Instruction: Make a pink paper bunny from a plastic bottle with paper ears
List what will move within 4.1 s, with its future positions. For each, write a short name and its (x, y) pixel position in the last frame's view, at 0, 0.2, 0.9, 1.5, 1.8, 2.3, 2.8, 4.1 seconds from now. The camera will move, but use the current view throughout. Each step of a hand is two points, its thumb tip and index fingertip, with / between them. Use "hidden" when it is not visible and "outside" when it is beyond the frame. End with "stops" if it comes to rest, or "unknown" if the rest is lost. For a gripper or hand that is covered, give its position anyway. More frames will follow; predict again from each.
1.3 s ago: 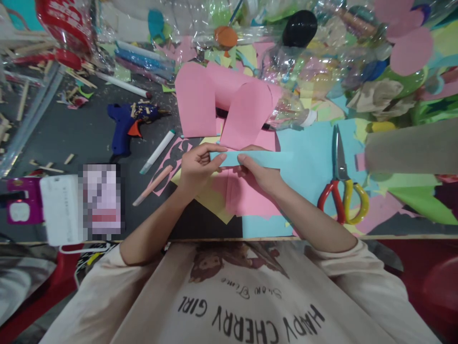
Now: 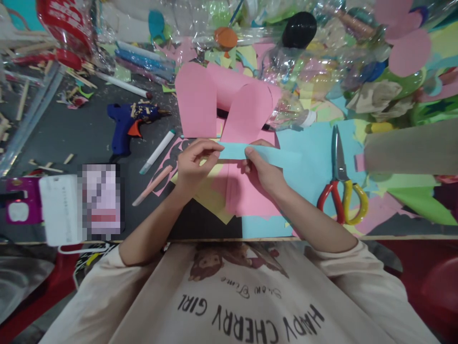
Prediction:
light blue paper strip: (258, 153) (258, 154) (241, 157) (233, 163) (233, 165) (224, 160) (227, 157) (227, 151)
left hand: (217, 153)/(223, 152) (217, 152)/(222, 149) (228, 156)/(218, 158) (231, 159)/(222, 164) (234, 161)/(224, 167) (212, 145)/(224, 151) (223, 153)/(221, 149) (219, 147)/(215, 139)
right hand: (243, 145)/(248, 154) (243, 146)/(248, 154) (234, 163)/(235, 160) (234, 160)/(234, 165) (233, 160)/(236, 166) (238, 154)/(241, 164) (241, 153)/(247, 165) (242, 148)/(245, 151)

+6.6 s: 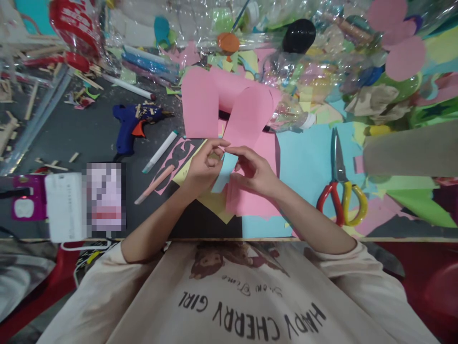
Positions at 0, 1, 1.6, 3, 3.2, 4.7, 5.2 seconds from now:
light blue paper strip: (226, 170) (267, 138) (255, 151) (244, 165) (239, 164) (253, 154) (247, 154)
left hand: (236, 161)/(228, 148) (238, 172)/(233, 186) (221, 158)/(221, 167) (213, 156)/(225, 150) (220, 156)/(233, 158) (233, 162)/(223, 163) (224, 154)/(217, 147)
right hand: (227, 176)/(220, 152) (265, 131)/(264, 147) (256, 138)/(259, 152) (248, 157)/(246, 170) (244, 156)/(246, 170) (238, 155)/(244, 176) (243, 149)/(239, 167)

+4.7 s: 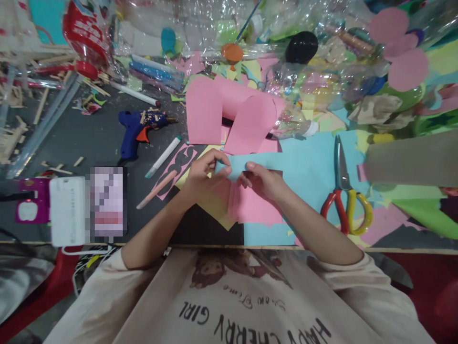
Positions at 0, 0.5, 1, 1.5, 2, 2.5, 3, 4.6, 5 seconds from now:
light blue paper strip: (256, 161) (250, 160) (251, 162) (251, 163) (251, 163) (251, 168) (254, 163) (240, 165) (237, 167)
left hand: (237, 169)/(226, 169) (227, 160)/(220, 153) (230, 162)/(219, 161) (227, 163)/(218, 162) (227, 163)/(218, 163) (234, 165)/(222, 167) (232, 160)/(226, 158) (242, 172)/(225, 175) (233, 169)/(221, 172)
right hand: (241, 161)/(247, 182) (246, 156)/(241, 173) (243, 157)/(238, 174) (242, 158)/(237, 179) (242, 158)/(237, 179) (231, 169)/(241, 178) (240, 160)/(240, 175) (236, 168)/(243, 173) (236, 167)/(243, 168)

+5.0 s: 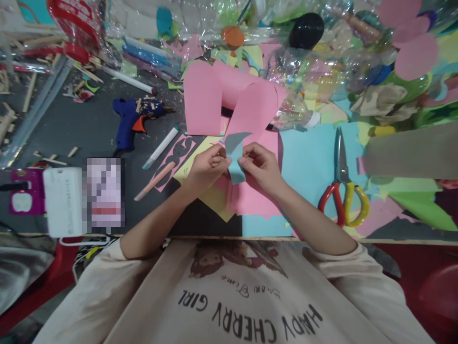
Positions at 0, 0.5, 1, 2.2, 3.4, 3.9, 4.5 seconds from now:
light blue paper strip: (235, 159) (239, 171) (242, 177) (236, 173) (233, 177) (234, 180) (231, 177)
left hand: (232, 161)/(219, 164) (237, 161)/(230, 159) (237, 164)/(234, 165) (230, 158)/(226, 163) (234, 162)/(228, 168) (236, 164)/(230, 171) (231, 159)/(225, 165)

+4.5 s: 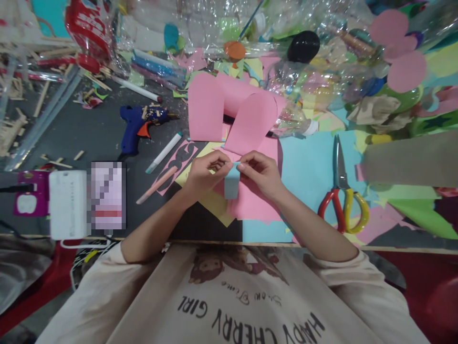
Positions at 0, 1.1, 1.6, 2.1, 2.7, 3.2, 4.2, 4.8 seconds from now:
light blue paper strip: (232, 182) (234, 184) (235, 184) (233, 174) (236, 165) (237, 161) (238, 162) (234, 158)
left hand: (232, 165)/(226, 170) (235, 166)/(227, 172) (241, 168)/(229, 174) (231, 157)/(223, 165) (238, 163)/(228, 164) (238, 165)/(229, 161) (239, 162)/(230, 163) (226, 156)/(213, 142)
right hand: (236, 164)/(239, 168) (237, 166)/(239, 169) (236, 167)/(240, 171) (235, 169)/(235, 169) (235, 165)/(238, 165) (236, 163)/(240, 167) (239, 163)/(243, 166) (244, 158)/(250, 160)

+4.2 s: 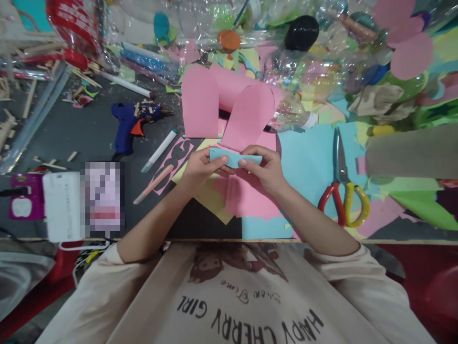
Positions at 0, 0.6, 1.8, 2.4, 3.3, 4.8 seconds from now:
light blue paper strip: (235, 159) (231, 154) (248, 149) (251, 140) (224, 156) (220, 148)
scissors with red and yellow handles: (342, 180) (342, 180) (342, 180) (342, 180) (342, 180) (252, 203)
left hand: (236, 158)/(227, 160) (222, 153)/(209, 139) (226, 154)/(208, 155) (176, 126)/(207, 134) (211, 142)/(208, 149) (220, 154)/(214, 137)
right hand: (236, 160)/(241, 163) (240, 154)/(248, 156) (250, 149)/(252, 166) (255, 143)/(250, 168) (247, 193)/(246, 188) (271, 224)/(257, 225)

